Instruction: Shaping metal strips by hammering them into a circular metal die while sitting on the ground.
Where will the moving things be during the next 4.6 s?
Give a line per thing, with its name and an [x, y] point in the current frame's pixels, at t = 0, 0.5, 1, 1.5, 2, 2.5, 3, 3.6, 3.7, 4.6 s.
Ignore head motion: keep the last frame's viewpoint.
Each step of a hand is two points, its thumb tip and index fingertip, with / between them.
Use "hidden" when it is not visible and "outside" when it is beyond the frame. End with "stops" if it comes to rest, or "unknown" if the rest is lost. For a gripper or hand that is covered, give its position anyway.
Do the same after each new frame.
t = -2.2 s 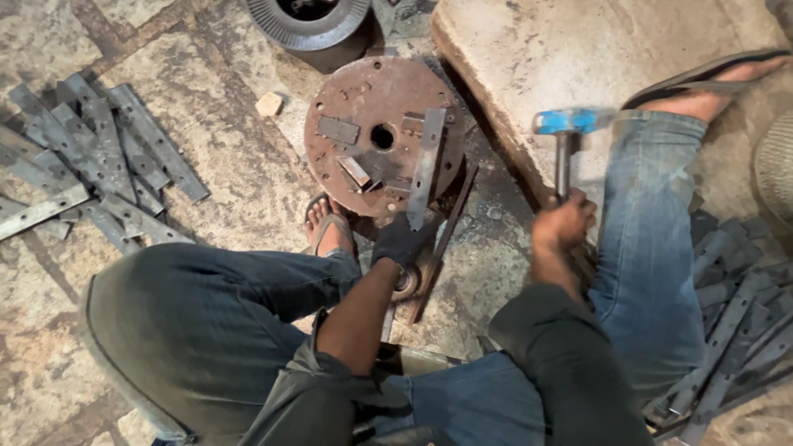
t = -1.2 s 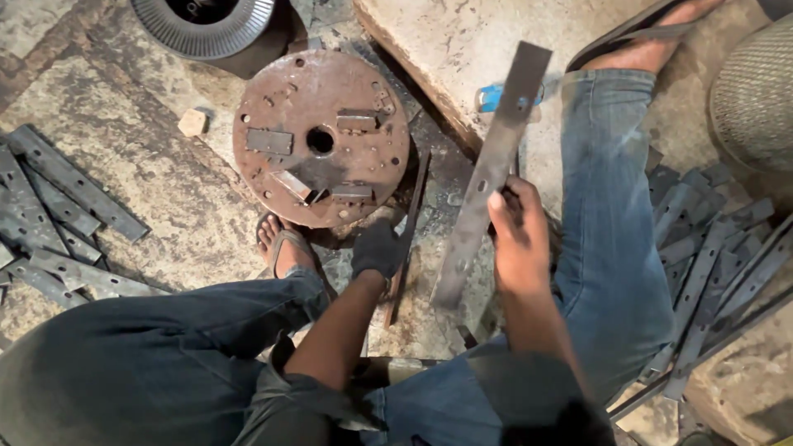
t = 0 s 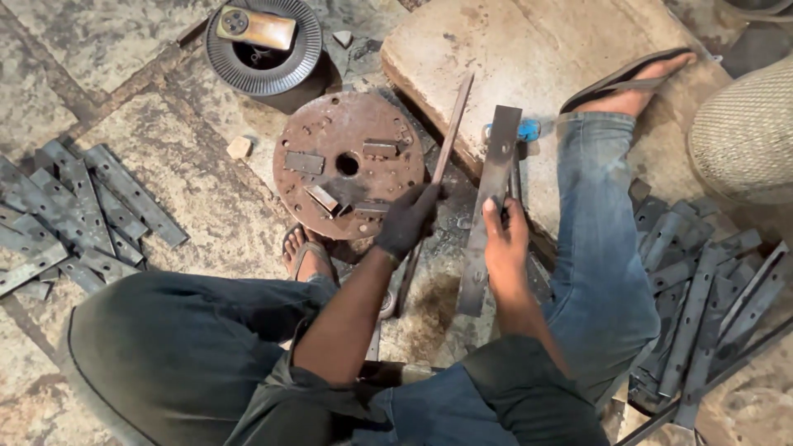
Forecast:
long rusty straight bar: [435, 192] [472, 184] [473, 187] [472, 191] [476, 192] [475, 192] [474, 197] [467, 191] [463, 193] [470, 196]
left hand: [437, 191]/[444, 202] [467, 182]/[477, 182] [471, 186]/[477, 182] [471, 189]/[479, 185] [477, 189]/[482, 186] [476, 191]/[481, 185] [477, 191]/[482, 185] [469, 185]/[470, 183] [465, 183]/[467, 182] [470, 187]/[475, 185]
right hand: [489, 205]/[487, 210] [486, 209]/[485, 216] [486, 207]/[484, 212] [486, 208]/[484, 212] [490, 208]/[489, 212] [489, 208]/[487, 210] [488, 208]/[487, 212] [498, 206]/[496, 204] [492, 208]/[488, 209] [495, 207]/[494, 238]

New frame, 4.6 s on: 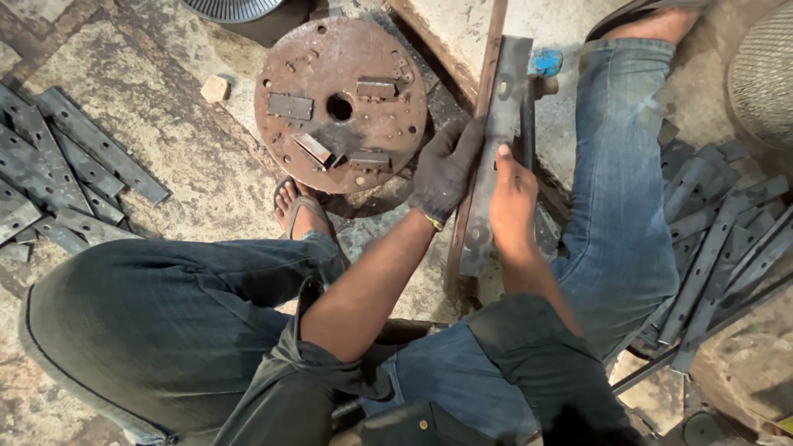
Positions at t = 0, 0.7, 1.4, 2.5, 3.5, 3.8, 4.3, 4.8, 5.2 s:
flat gray metal strip with holes: [496, 154] [499, 150] [498, 153] [482, 141] [489, 140] [488, 138] [489, 141] [485, 144] [478, 149]
left hand: [476, 126]/[481, 123] [483, 125]/[487, 131] [481, 125]/[484, 125] [477, 123]/[469, 99] [476, 114]/[480, 100] [476, 114]/[479, 97] [474, 116]/[478, 101] [472, 118]/[476, 102] [475, 122]/[467, 108]
right hand: [505, 149]/[501, 184] [508, 149]/[503, 184] [506, 148]/[501, 184] [491, 152]/[483, 164] [493, 150]/[487, 143] [491, 148]/[483, 141] [491, 151]/[486, 141] [486, 152]/[481, 141] [472, 166]/[479, 150]

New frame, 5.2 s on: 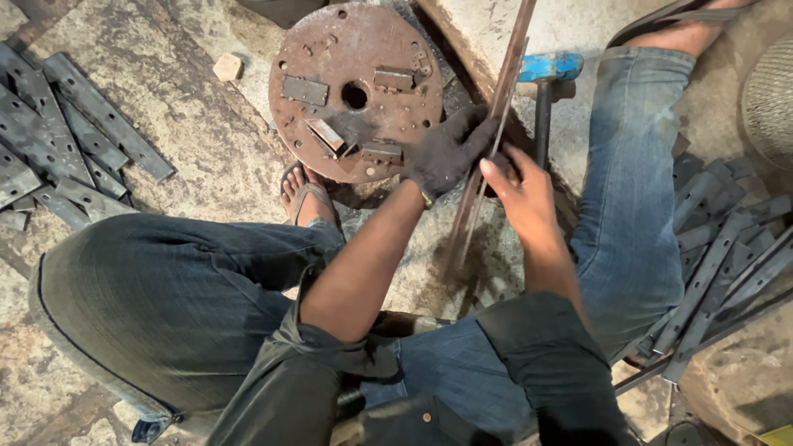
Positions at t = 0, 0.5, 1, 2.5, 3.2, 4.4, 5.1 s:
blue-headed hammer with metal handle: [543, 126] [543, 126] [543, 126] [546, 154] [558, 109] [572, 58] [551, 101]
flat gray metal strip with holes: [496, 149] [492, 120] [516, 101] [506, 53] [521, 43] [504, 84] [498, 95]
long rusty straight bar: [491, 134] [434, 209] [432, 217] stops
left hand: [498, 121]/[488, 106] [445, 191]/[429, 191] [485, 173]/[479, 179] [487, 80]/[497, 103] [506, 70]/[483, 86] [471, 152]/[454, 161] [469, 162]/[454, 173]
right hand: [489, 165]/[496, 149] [497, 165]/[521, 135] [514, 133]/[517, 106] [526, 165]/[525, 178] [525, 142]/[536, 143] [538, 101]/[556, 95] [528, 129]/[539, 139]

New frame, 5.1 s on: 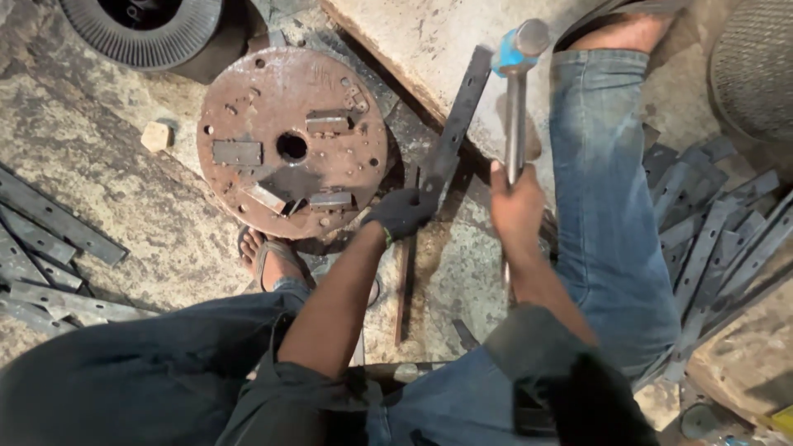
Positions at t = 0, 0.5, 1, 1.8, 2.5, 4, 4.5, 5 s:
blue-headed hammer with metal handle: [515, 130] [517, 160] [523, 163] [520, 155] [517, 149] [525, 164] [535, 163] [536, 163]
flat gray metal strip with holes: [457, 124] [476, 122] [498, 105] [489, 99] [459, 109] [479, 103] [500, 98] [499, 98]
left hand: [437, 203]/[424, 212] [470, 203]/[442, 190] [504, 138]/[514, 172] [494, 128]/[511, 169] [435, 167]/[435, 178] [461, 143]/[485, 157] [489, 130]/[513, 146] [490, 130]/[515, 150]
right hand: [495, 163]/[509, 169] [495, 183]/[499, 198] [504, 194]/[498, 189] [501, 194]/[495, 195] [495, 176]/[495, 195] [505, 185]/[508, 203] [518, 190]/[513, 201] [522, 192]/[513, 201]

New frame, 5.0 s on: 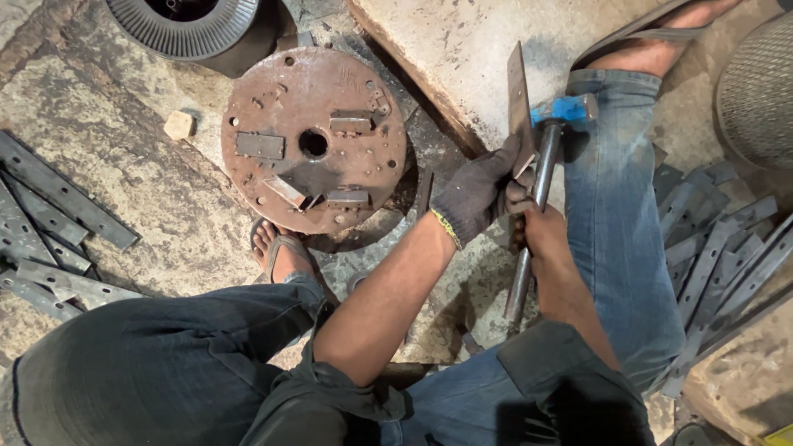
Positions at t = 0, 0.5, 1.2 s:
blue-headed hammer with metal handle: [544, 177] [543, 183] [518, 167]
flat gray metal strip with holes: [520, 111] [513, 134] [495, 113]
left hand: [510, 140]/[532, 159] [503, 171]/[495, 185] [476, 163]/[464, 173]
right hand: [530, 203]/[521, 212] [524, 200]/[519, 215] [508, 195]/[519, 197]

